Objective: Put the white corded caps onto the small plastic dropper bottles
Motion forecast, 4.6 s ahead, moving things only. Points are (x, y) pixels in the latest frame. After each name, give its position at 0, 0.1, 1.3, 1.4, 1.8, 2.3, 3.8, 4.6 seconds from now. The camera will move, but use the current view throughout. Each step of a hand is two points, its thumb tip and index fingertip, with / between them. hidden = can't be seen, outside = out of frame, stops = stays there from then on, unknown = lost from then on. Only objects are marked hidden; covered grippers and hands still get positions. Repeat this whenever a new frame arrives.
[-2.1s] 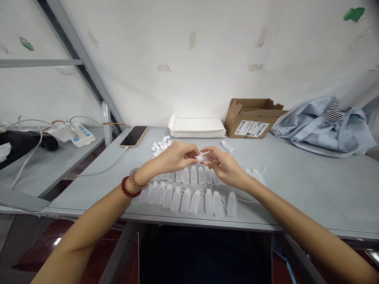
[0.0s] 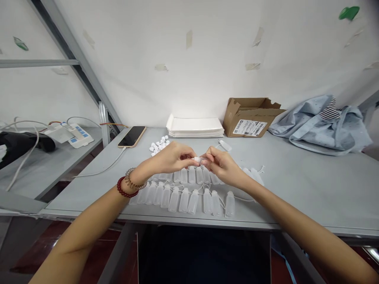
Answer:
small translucent dropper bottle: (204, 161) (205, 162) (231, 139) (232, 139) (238, 144) (255, 144) hidden (255, 146)
small translucent dropper bottle: (257, 176) (257, 176) (257, 176) (257, 176) (257, 176) (257, 176) (243, 141) (204, 156)
white corded cap: (197, 159) (198, 160) (226, 134) (227, 134) (232, 144) (250, 141) hidden (249, 142)
white corded cap: hidden hidden hidden hidden hidden (167, 148) (178, 135) (198, 151)
left hand: (201, 163)/(196, 166) (202, 164)/(198, 166) (188, 140)/(185, 147) (185, 137)/(181, 144) (169, 144)/(168, 148) (166, 152)/(168, 153) (178, 137)/(178, 139) (198, 148)/(197, 150)
right hand: (202, 160)/(215, 162) (201, 160)/(215, 161) (228, 141)/(225, 142) (228, 141)/(226, 141) (235, 146)/(234, 143) (251, 146)/(253, 143) (242, 142)/(242, 140) (207, 160)/(204, 150)

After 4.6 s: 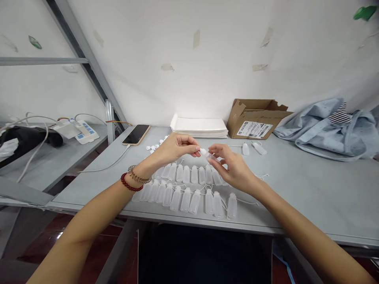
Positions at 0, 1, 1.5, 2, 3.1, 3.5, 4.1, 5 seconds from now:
small translucent dropper bottle: (208, 156) (207, 159) (208, 159) (211, 157) (227, 148) (256, 148) (254, 150) (254, 150)
white corded cap: (202, 151) (202, 156) (203, 157) (204, 156) (219, 144) (255, 142) (251, 146) (251, 146)
left hand: (202, 148)/(201, 150) (205, 153)/(191, 165) (206, 154)/(197, 163) (206, 152)/(197, 164) (201, 151)/(201, 148) (172, 143)/(172, 147) (170, 157)/(172, 156) (174, 154)/(175, 152)
right hand: (210, 160)/(208, 150) (208, 162)/(208, 154) (208, 163)/(207, 156) (209, 160)/(210, 156) (220, 151)/(230, 148) (253, 145)/(256, 141) (258, 151)/(264, 158) (258, 178)/(255, 177)

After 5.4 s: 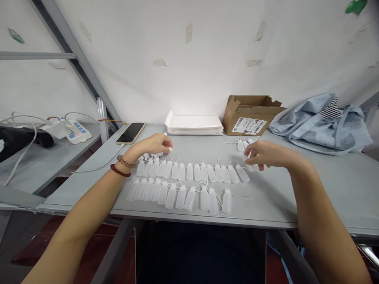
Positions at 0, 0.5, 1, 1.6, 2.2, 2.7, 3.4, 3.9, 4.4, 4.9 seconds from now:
small translucent dropper bottle: (250, 163) (220, 147) (206, 156) (207, 158) (206, 158) (207, 156) (207, 158) (209, 166) (210, 166) (230, 147)
white corded cap: (169, 149) (192, 145) (197, 151) (201, 156) (200, 156) (201, 155) (202, 156) (202, 163) (203, 164) (226, 144)
left hand: (170, 151)/(171, 150) (194, 148)/(195, 148) (200, 154)/(198, 154) (202, 159)/(205, 156) (202, 156)/(195, 165) (203, 153)/(195, 166) (202, 156)/(192, 168) (202, 166)/(196, 171) (196, 162)/(197, 162) (169, 141)/(169, 144)
right hand: (246, 164)/(247, 161) (221, 148)/(216, 142) (208, 159)/(199, 154) (204, 158)/(207, 149) (204, 159)/(209, 157) (204, 160)/(211, 161) (205, 162)/(216, 166) (204, 164)/(218, 164) (206, 162)/(218, 161) (230, 148)/(231, 147)

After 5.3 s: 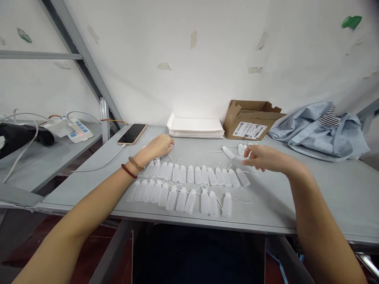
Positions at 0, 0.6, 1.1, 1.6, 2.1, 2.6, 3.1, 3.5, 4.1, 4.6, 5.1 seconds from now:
small translucent dropper bottle: (243, 177) (245, 175) (241, 161) (221, 155) (210, 160) (208, 161) (208, 161) (210, 162) (210, 161) (214, 171) (231, 147)
white corded cap: hidden (174, 145) (175, 144) (194, 152) (202, 157) (202, 158) (201, 158) (203, 160) (204, 159) (204, 167) (226, 141)
left hand: (171, 145)/(173, 147) (172, 146)/(174, 147) (173, 145)/(176, 144) (195, 153)/(196, 152) (203, 156)/(202, 160) (203, 163)/(209, 149) (204, 162)/(201, 163) (205, 161)/(199, 168) (204, 156)/(195, 171) (206, 171)/(198, 179) (195, 143)/(192, 151)
right hand: (241, 163)/(245, 160) (244, 178)/(239, 171) (243, 167)/(240, 164) (218, 156)/(211, 152) (210, 164)/(201, 159) (209, 159)/(210, 152) (208, 161)/(209, 155) (207, 163)/(211, 160) (209, 164)/(209, 164) (210, 166)/(214, 162) (225, 144)/(231, 142)

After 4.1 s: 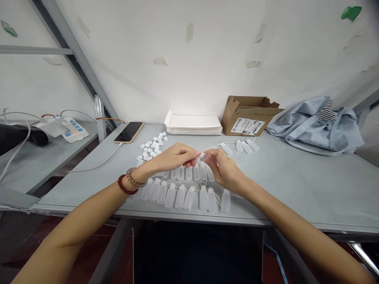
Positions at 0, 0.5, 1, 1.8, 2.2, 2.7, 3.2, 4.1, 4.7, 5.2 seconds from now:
small translucent dropper bottle: (208, 158) (213, 168) (229, 144) (240, 146) stops
small translucent dropper bottle: (233, 174) (233, 174) (233, 174) (233, 174) (233, 174) (234, 174) (237, 173) (213, 151) (210, 156) (206, 157)
white corded cap: (202, 155) (202, 164) (224, 137) (235, 141) (239, 142) stops
white corded cap: hidden hidden hidden hidden (167, 141) (170, 140) (171, 141) (204, 144) (202, 153) (200, 154)
left hand: (202, 153)/(194, 168) (204, 167)/(196, 176) (193, 140)/(191, 148) (166, 135)/(167, 136) (168, 141)/(169, 140) (170, 142)/(172, 139) (171, 142)/(173, 140) (207, 146)/(204, 143) (202, 155)/(204, 152) (204, 150)/(193, 160)
right hand: (207, 161)/(207, 161) (208, 163)/(213, 159) (223, 140)/(229, 138) (227, 144)/(232, 141) (241, 138)/(241, 134) (231, 171)/(231, 167) (235, 175)/(230, 169) (212, 155)/(204, 149) (207, 155)/(208, 148) (202, 157)/(208, 151)

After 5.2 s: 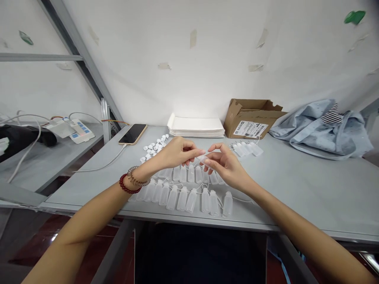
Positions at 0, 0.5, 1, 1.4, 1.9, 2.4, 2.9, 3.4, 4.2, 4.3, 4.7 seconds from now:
small translucent dropper bottle: (208, 159) (208, 161) (208, 162) (209, 160) (209, 161) (212, 162) (239, 140) (252, 146) stops
small translucent dropper bottle: (227, 178) (227, 178) (227, 178) (227, 178) (227, 178) (227, 178) (227, 178) (227, 178) (228, 176) (227, 175) (230, 166)
white corded cap: (202, 156) (202, 155) (202, 159) (203, 159) (203, 160) (205, 159) (233, 136) (249, 142) stops
white corded cap: hidden hidden hidden hidden hidden hidden hidden (166, 137) (169, 143) (169, 144) (175, 143)
left hand: (206, 152)/(195, 162) (205, 152)/(200, 153) (205, 160)/(203, 164) (206, 157)/(194, 170) (206, 156)/(190, 169) (207, 161)/(203, 163) (188, 141)/(189, 134) (164, 144)/(164, 145) (166, 145)/(167, 146) (167, 145)/(167, 146) (173, 145)/(173, 145)
right hand: (204, 159)/(210, 153) (206, 157)/(213, 151) (207, 159)/(216, 155) (207, 163)/(214, 162) (206, 165)/(213, 168) (210, 160)/(222, 156) (231, 142)/(240, 142) (250, 143)/(253, 143) (226, 189)/(220, 169) (225, 188)/(221, 170) (228, 175)/(224, 161)

